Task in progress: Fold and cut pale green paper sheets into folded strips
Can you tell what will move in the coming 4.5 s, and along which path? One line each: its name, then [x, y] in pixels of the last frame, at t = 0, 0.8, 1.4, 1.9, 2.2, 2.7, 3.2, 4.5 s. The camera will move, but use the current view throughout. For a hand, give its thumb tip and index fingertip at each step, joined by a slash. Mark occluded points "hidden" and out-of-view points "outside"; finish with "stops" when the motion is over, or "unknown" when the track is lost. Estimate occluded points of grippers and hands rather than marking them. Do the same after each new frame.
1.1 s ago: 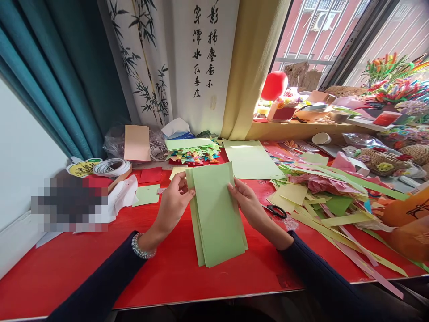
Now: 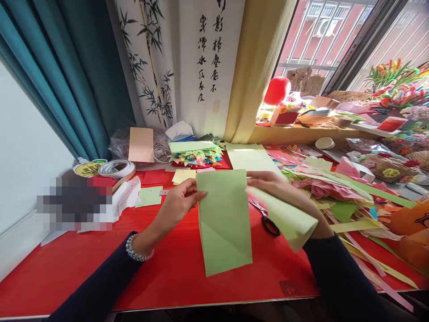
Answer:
stack of pale green paper sheets: [225, 221] [216, 228] [213, 232] [215, 233] [213, 235] [214, 235] [214, 235] [226, 213]
single pale green paper sheet: [287, 217] [306, 255] [266, 244] [260, 241] [258, 243] [259, 242] [259, 243] [260, 217]
left hand: [209, 191]/[208, 187] [200, 185]/[199, 179] [199, 185]/[197, 186] [198, 187]/[197, 185] [196, 186]/[196, 185] [197, 186]/[196, 187] [197, 185]/[195, 186] [215, 205]/[207, 214]
right hand: [249, 183]/[247, 183] [252, 208]/[234, 188] [239, 191]/[241, 203] [236, 190]/[242, 199] [235, 192]/[252, 204] [238, 190]/[247, 202] [238, 189]/[253, 202] [248, 176]/[250, 185]

